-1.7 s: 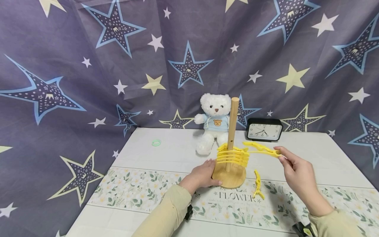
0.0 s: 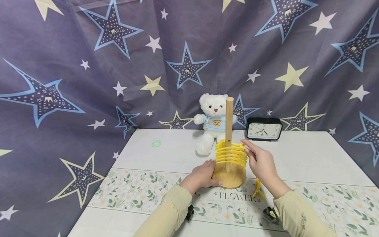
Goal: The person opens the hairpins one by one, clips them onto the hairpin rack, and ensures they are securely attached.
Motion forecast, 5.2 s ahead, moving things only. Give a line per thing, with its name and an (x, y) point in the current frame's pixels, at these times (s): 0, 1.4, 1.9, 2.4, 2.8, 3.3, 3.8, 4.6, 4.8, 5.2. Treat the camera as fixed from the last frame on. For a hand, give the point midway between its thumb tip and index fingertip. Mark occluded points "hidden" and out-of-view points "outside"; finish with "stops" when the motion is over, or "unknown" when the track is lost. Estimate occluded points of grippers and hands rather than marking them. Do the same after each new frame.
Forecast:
yellow hair clip: (258, 185) (258, 185) (258, 185) (258, 183) (258, 182) (258, 183) (258, 181) (259, 176) (262, 175) (262, 168)
right hand: (240, 144) (262, 172) (258, 183) (255, 186) (254, 191) (252, 194) (253, 193) (260, 183) (263, 179) (266, 171)

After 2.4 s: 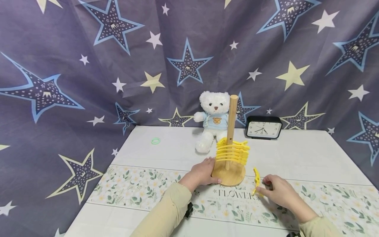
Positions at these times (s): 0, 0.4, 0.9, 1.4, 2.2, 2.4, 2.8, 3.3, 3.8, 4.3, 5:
yellow hair clip: (258, 182) (258, 181) (258, 181) (258, 179) (259, 174) (261, 173) (263, 166) (271, 158) (277, 146) (268, 144) (247, 139)
right hand: (255, 184) (254, 189) (251, 192) (252, 191) (260, 181) (262, 177) (266, 170) (277, 160) (286, 150) (278, 145) (254, 139)

